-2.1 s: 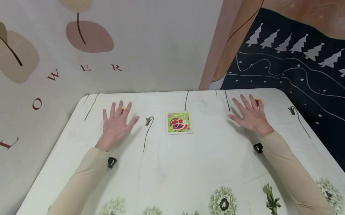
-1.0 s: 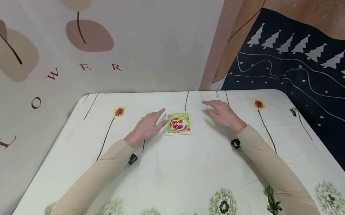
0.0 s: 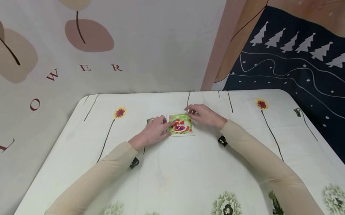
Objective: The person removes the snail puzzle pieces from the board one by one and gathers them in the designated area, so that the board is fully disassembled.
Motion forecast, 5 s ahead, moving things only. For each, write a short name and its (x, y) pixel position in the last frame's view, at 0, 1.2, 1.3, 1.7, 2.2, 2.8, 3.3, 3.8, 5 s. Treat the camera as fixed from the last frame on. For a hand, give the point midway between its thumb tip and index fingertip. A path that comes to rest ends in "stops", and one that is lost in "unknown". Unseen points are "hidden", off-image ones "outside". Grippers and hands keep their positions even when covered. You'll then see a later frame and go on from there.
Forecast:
green puzzle piece with pink flower: (172, 118) (172, 118) (172, 118) (172, 118) (173, 118) (173, 117) (173, 117) (173, 117) (189, 113)
right hand: (182, 113) (166, 117) (166, 117) (166, 117) (167, 117) (169, 117) (169, 117) (168, 116) (184, 109)

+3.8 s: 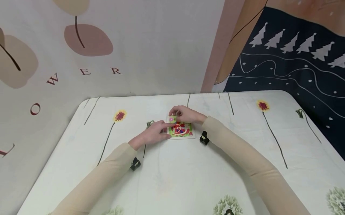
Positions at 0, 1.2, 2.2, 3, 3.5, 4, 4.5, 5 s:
green puzzle piece with pink flower: (172, 119) (189, 116) (212, 116) (224, 119) stops
right hand: (168, 118) (184, 111) (208, 112) (220, 115) (220, 115) (219, 117) (219, 115) (208, 114)

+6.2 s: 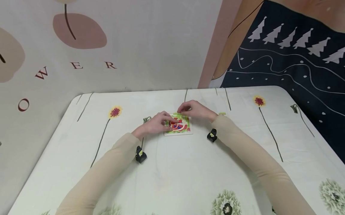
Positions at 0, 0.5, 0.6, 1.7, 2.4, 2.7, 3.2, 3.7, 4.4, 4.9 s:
green puzzle edge piece with red tab: (177, 116) (177, 117) (177, 117) (176, 116) (176, 115) (176, 115) (177, 115) (177, 115) (188, 112) (204, 112)
right hand: (175, 113) (167, 115) (167, 116) (170, 117) (171, 115) (171, 114) (171, 112) (171, 112) (184, 109) (200, 109)

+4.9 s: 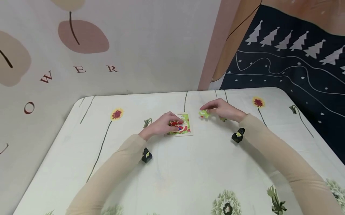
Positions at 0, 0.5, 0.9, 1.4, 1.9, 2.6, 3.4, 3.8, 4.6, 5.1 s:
green puzzle edge piece with red tab: (204, 113) (217, 113) (224, 111) (231, 111) (232, 115) stops
right hand: (200, 110) (212, 110) (220, 107) (227, 107) (228, 112) (228, 112) (229, 110) (225, 109) (201, 108) (189, 110)

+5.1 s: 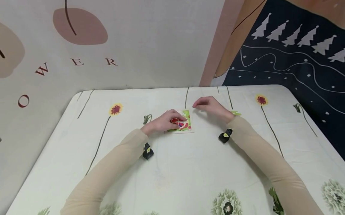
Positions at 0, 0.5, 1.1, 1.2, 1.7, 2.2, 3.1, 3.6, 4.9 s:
light green puzzle corner piece: (186, 113) (186, 113) (187, 115) (187, 115) (187, 115) (186, 115) (188, 113) (194, 112) (218, 114)
right hand: (190, 106) (182, 107) (180, 112) (180, 113) (180, 113) (180, 113) (183, 109) (190, 107) (215, 110)

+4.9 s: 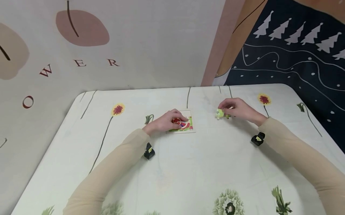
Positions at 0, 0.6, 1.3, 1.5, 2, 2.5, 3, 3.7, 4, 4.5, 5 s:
light green puzzle corner piece: (220, 113) (232, 113) (245, 112) stops
right hand: (216, 109) (228, 108) (241, 108) (242, 109) (243, 110) (243, 109) (241, 107) (223, 109) (213, 110) (198, 115) (188, 118)

